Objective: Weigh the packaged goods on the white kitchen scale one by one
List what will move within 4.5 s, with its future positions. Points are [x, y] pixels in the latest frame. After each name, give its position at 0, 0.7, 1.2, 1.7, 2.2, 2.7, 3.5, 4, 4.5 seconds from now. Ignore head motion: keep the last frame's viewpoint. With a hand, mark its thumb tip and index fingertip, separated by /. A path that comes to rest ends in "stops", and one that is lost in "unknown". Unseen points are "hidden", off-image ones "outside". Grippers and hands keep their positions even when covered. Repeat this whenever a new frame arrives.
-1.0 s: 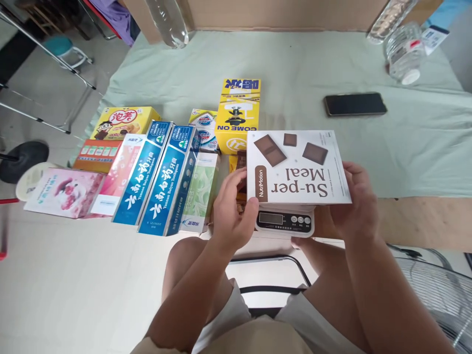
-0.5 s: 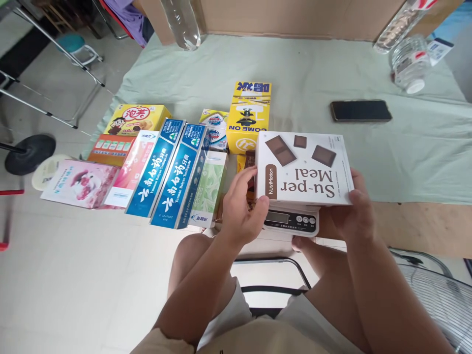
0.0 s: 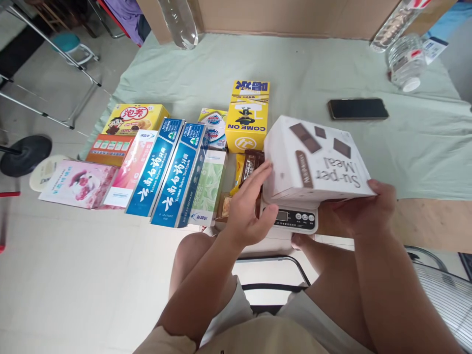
white Super Meal box: [319, 160] [370, 111] [467, 175] outside outside outside stops
yellow COME ON water box: [247, 115] [247, 115] [247, 115] [247, 115] [247, 115] [247, 115] [247, 115] [257, 107] [313, 132]
left hand: [277, 206]/[276, 169] [292, 206]/[294, 172] outside/[450, 150] outside outside unknown
right hand: [365, 183]/[347, 173] [422, 154]/[396, 145] outside outside outside outside [265, 148]/[267, 124] [267, 136]/[264, 116] [344, 199]/[344, 161]

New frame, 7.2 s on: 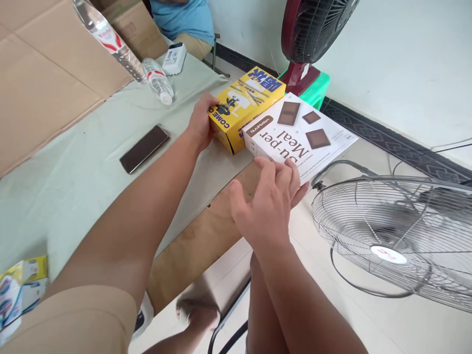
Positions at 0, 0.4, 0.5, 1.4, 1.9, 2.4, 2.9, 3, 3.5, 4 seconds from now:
yellow COME ON water box: [246, 106] [264, 109] stops
brown snack packet: [56, 323] [56, 323] [56, 323] [51, 336] [40, 345] [64, 338] [57, 337] [50, 339] [131, 265] [103, 305]
yellow snack packet: outside outside outside outside outside outside outside outside outside [59, 325]
left hand: [222, 92]/[228, 98] [84, 161]/[100, 182] [15, 305]/[56, 301] outside outside [54, 352]/[56, 353] outside/[80, 342] outside/[78, 344] [54, 345]/[59, 330] [85, 331]/[65, 308]
right hand: [237, 183]/[254, 161] [143, 263]/[143, 255] [104, 304]/[108, 298] [74, 351]/[69, 345] outside/[50, 352] [105, 316]/[106, 295] [87, 338]/[89, 324] [80, 345]/[82, 331] [147, 269]/[149, 259] [115, 301]/[116, 291]

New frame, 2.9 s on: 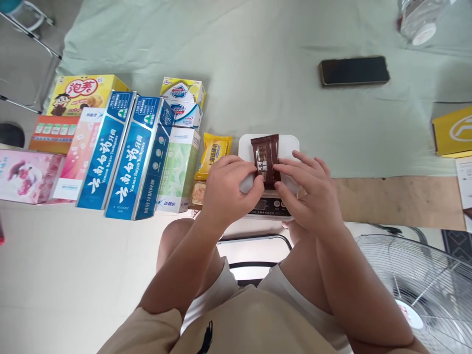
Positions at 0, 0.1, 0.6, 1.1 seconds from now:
brown snack packet: [265, 160] [266, 158] [319, 158] [309, 169]
left hand: [257, 175]/[261, 177] [258, 176]/[263, 178] [239, 163]/[242, 155] [226, 170]/[221, 141]
right hand: [279, 180]/[271, 171] [276, 181]/[268, 171] [326, 171]/[326, 165] [314, 174]/[309, 167]

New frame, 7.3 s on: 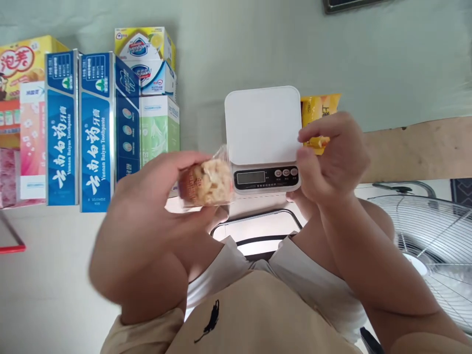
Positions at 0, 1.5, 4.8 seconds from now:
clear-wrapped pastry bar: [206, 182] [345, 172] [333, 168]
blue toothpaste box: [107, 130] [107, 130] [261, 141]
left hand: [217, 192]/[214, 154] [243, 164]/[252, 146] [266, 170]/[268, 127]
right hand: [303, 149]/[294, 140] [346, 174]/[361, 149] [247, 204]/[258, 163]

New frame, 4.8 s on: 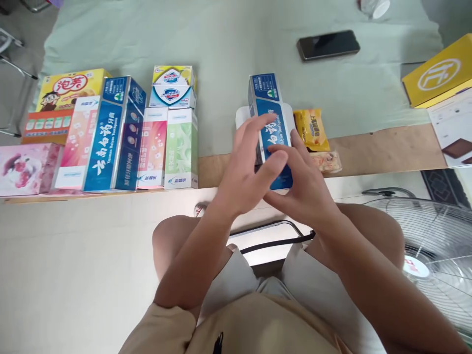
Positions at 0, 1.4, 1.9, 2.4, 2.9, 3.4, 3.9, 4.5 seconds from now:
blue toothpaste box: [269, 128] [419, 141] [433, 140] [439, 139] stops
light green box: [181, 148] [181, 148] [181, 148] [181, 148] [181, 148] [181, 148] [178, 136] [199, 126]
left hand: [274, 148]/[274, 119] [440, 110]/[408, 112] [442, 120]/[427, 121] [441, 116]/[435, 122] [384, 112]/[374, 126] [167, 138]/[170, 140] [157, 146]/[164, 149] [185, 135]/[180, 116]
right hand: [257, 186]/[265, 151] [444, 171]/[443, 152] [448, 170]/[447, 153] [457, 157]/[463, 147] outside [239, 154]/[236, 147] [179, 191]/[162, 175] [196, 179]/[183, 159]

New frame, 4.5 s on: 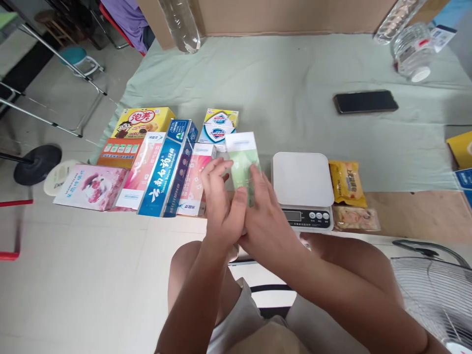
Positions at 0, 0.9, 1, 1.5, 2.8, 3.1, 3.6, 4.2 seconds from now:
light green box: [244, 167] [300, 179] [299, 179] [330, 163] [386, 193] stops
blue toothpaste box: [168, 168] [168, 168] [168, 168] [168, 168] [168, 168] [168, 168] [172, 175] [240, 160]
left hand: [240, 185]/[236, 164] [270, 181]/[277, 187] [269, 180]/[273, 194] [280, 174]/[276, 188] [268, 174]/[274, 175] [217, 178]/[233, 183] [170, 187]/[190, 209] [222, 228]/[217, 244]
right hand: [234, 215]/[225, 195] [300, 190]/[306, 161] [291, 194]/[293, 166] [325, 193]/[322, 164] [392, 180]/[389, 172] [278, 200]/[270, 193] [177, 171]/[158, 169] [245, 159]/[232, 135]

